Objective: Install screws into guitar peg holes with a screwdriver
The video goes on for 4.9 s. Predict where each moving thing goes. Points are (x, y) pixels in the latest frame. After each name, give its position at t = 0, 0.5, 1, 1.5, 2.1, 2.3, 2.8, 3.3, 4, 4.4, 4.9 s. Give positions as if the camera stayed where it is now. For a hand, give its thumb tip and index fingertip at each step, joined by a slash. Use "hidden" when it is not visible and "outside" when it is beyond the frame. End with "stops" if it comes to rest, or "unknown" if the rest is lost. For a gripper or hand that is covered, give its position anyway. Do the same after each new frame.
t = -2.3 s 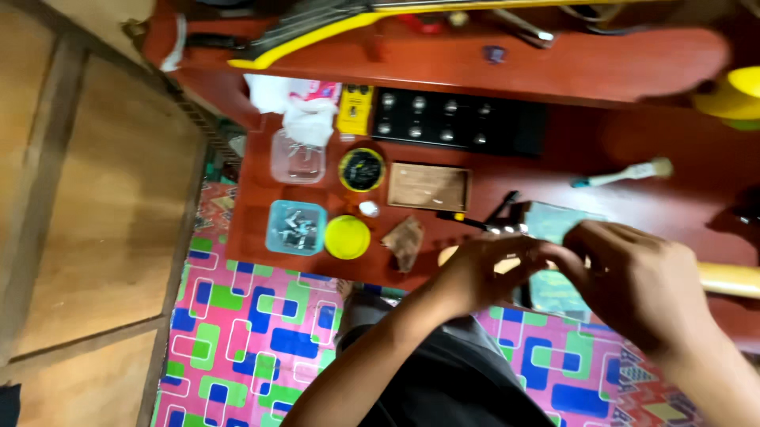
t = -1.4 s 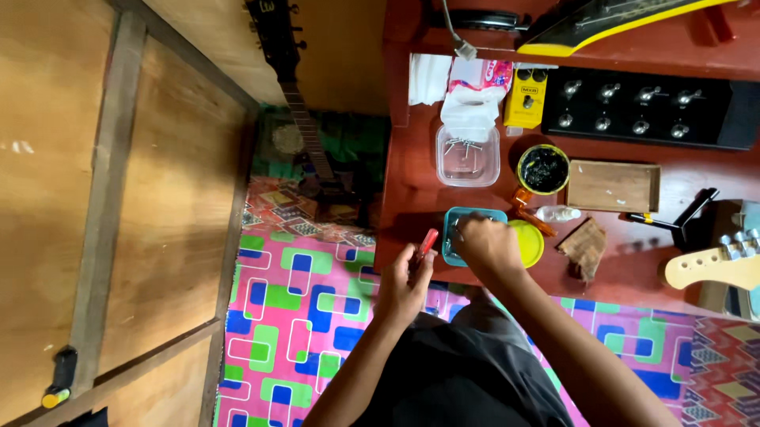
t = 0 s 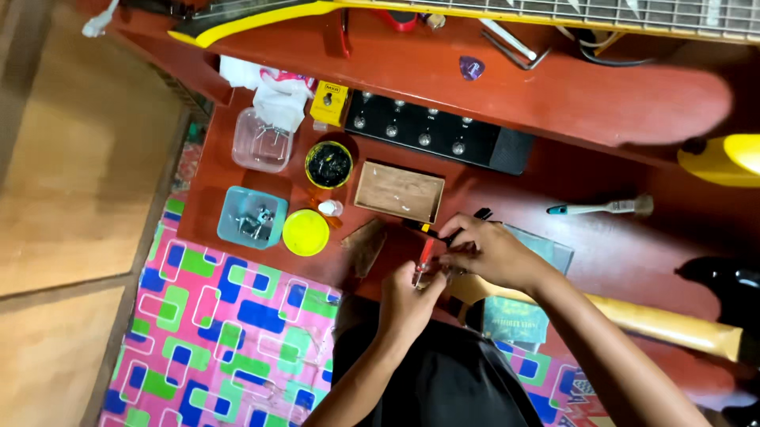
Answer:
red-handled screwdriver: (424, 257) (425, 258) (424, 263) (422, 263) (174, 237) (182, 225) (209, 221) (210, 220) (215, 220) (218, 219) (190, 274)
left hand: (446, 271)/(435, 281) (442, 270)/(432, 273) (440, 270)/(430, 275) (440, 272)/(431, 276) (186, 239)/(184, 260) (195, 225)/(191, 219) (214, 229)/(217, 229) (216, 228)/(220, 228) (219, 228)/(224, 225) (221, 228)/(227, 224) (193, 276)/(205, 271)
right hand: (440, 262)/(439, 241) (436, 261)/(426, 240) (436, 263)/(429, 252) (436, 265)/(430, 250) (338, 244)/(332, 228) (241, 226)/(246, 226) (292, 222)/(283, 225) (280, 219)/(272, 225) (277, 219)/(275, 224) (277, 218)/(276, 220) (225, 285)/(253, 284)

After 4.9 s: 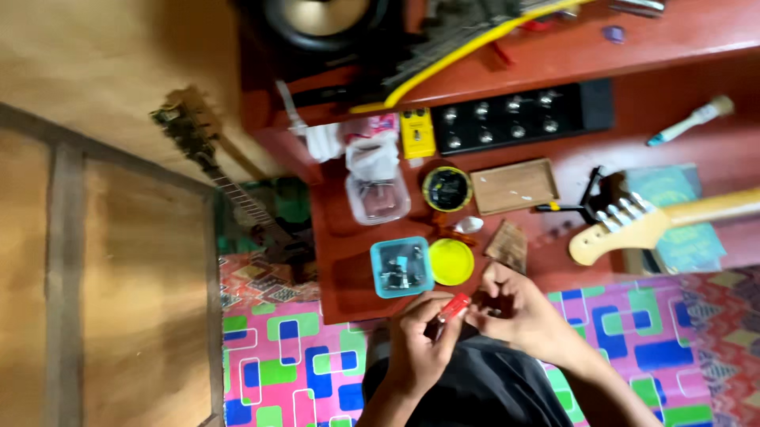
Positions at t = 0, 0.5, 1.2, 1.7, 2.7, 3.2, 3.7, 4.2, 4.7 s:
red-handled screwdriver: (451, 310) (641, 274) (611, 243) (620, 219) (618, 220) (622, 225) (628, 236) (704, 221) (756, 206)
left hand: (458, 308)/(463, 301) (674, 289)/(667, 298) (641, 265)/(631, 258) (620, 228)/(622, 205) (605, 234)/(610, 213) (606, 235)/(616, 219) (614, 233)/(625, 225) (617, 230)/(628, 231) (637, 218)/(630, 223)
right hand: (465, 314)/(500, 297) (669, 288)/(696, 295) (684, 258)/(679, 254) (640, 235)/(634, 231) (633, 244)/(620, 227) (626, 237)/(631, 235) (629, 250)/(621, 236) (701, 219)/(704, 227) (749, 200)/(725, 206)

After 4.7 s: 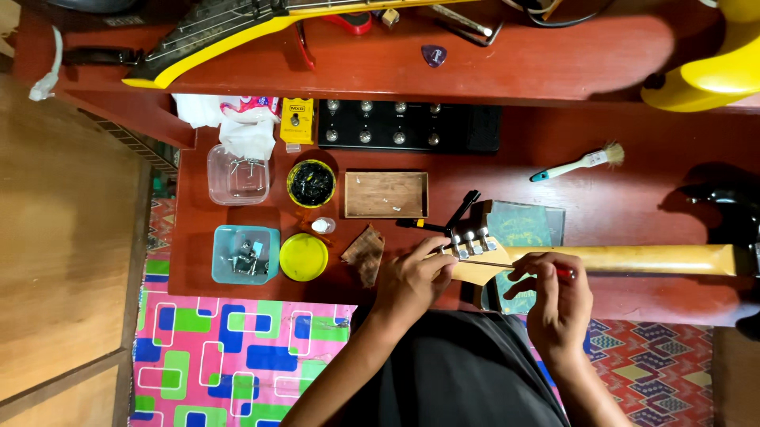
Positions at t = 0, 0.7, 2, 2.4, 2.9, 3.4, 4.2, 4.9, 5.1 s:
red-handled screwdriver: (556, 272) (548, 268) (541, 260) (508, 263) (509, 267) (500, 244) (487, 246) hidden hidden
left hand: (454, 258)/(452, 261) (453, 256)/(452, 259) (451, 266)/(453, 258) (488, 272)/(487, 249) (514, 274)/(520, 256) (510, 256)/(517, 237) (516, 256)/(514, 234) (519, 255)/(506, 243) (499, 253)/(514, 235)
right hand: (548, 265)/(536, 264) (540, 261)/(530, 263) (527, 253)/(522, 255) (484, 267)/(489, 253) (499, 265)/(508, 263) (484, 261)/(496, 245) (484, 252)/(489, 241) (535, 264)/(516, 246) (522, 260)/(522, 242)

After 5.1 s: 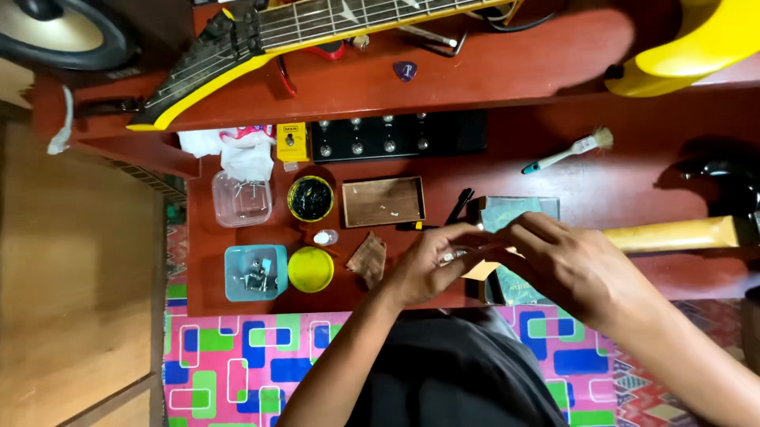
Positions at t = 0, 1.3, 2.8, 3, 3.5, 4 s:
red-handled screwdriver: hidden hidden (199, 282) (243, 280) (398, 233) (401, 238)
chrome tuning peg: hidden hidden (241, 301) (287, 316) hidden hidden
left hand: (479, 257)/(496, 239) (483, 265)/(494, 237) (212, 298)/(220, 295) (263, 303)/(273, 298) (411, 245)/(402, 261) (416, 248)/(409, 247)
right hand: (504, 262)/(502, 244) (501, 261)/(490, 250) (212, 308)/(203, 300) (265, 329)/(259, 314) (425, 276)/(426, 267) (429, 269)/(430, 267)

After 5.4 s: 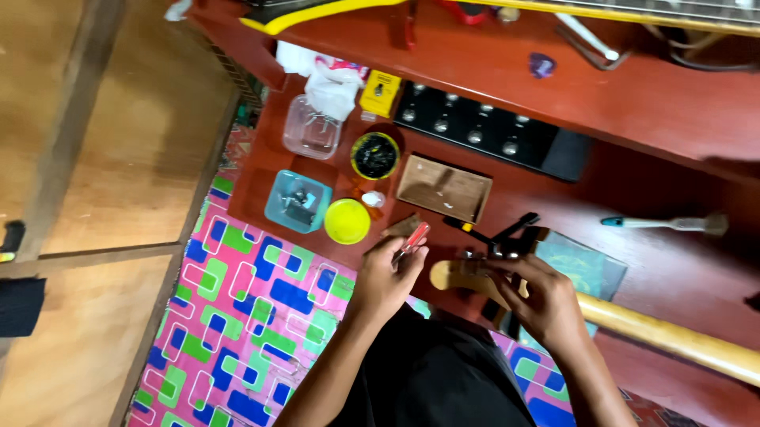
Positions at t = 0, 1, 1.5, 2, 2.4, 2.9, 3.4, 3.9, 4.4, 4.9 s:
red-handled screwdriver: (413, 238) (261, 200) (273, 199) (271, 198) (270, 199) (271, 198) (265, 196) (266, 183) (214, 158) (378, 278)
left hand: (430, 247)/(423, 251) (267, 213)/(266, 207) (275, 214)/(277, 205) (273, 213)/(274, 206) (271, 211)/(271, 202) (278, 210)/(274, 198) (276, 209)/(274, 201) (274, 202)/(271, 200) (216, 169)/(216, 166) (385, 302)/(389, 301)
right hand: (489, 279)/(485, 267) (316, 213)/(321, 209) (313, 205)/(313, 210) (326, 200)/(327, 207) (328, 208)/(328, 213) (289, 203)/(295, 204) (291, 208)/(295, 207) (285, 204)/(291, 203) (299, 224)/(304, 224) (400, 309)/(396, 322)

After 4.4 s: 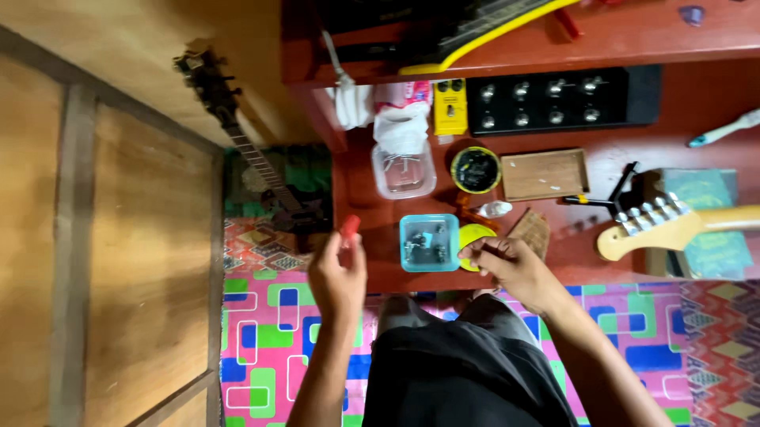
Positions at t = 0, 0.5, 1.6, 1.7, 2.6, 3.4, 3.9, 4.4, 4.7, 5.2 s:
red-handled screwdriver: (348, 231) (603, 268) (622, 235) (625, 238) (629, 230) (646, 235) (647, 245) outside outside outside
left hand: (355, 241)/(352, 239) (629, 285)/(627, 284) (619, 239)/(621, 239) (620, 240)/(625, 236) (618, 239)/(622, 230) (635, 239)/(639, 230) (634, 250)/(640, 237) (632, 241)/(637, 234) (633, 241)/(636, 235) (642, 234)/(633, 223)
right hand: (469, 258)/(465, 258) (628, 289)/(631, 304) (652, 243)/(649, 235) (651, 245)/(645, 236) (642, 244)/(638, 241) (651, 256)/(640, 243) (649, 241)/(646, 254) (753, 204)/(742, 211) outside outside/(739, 220)

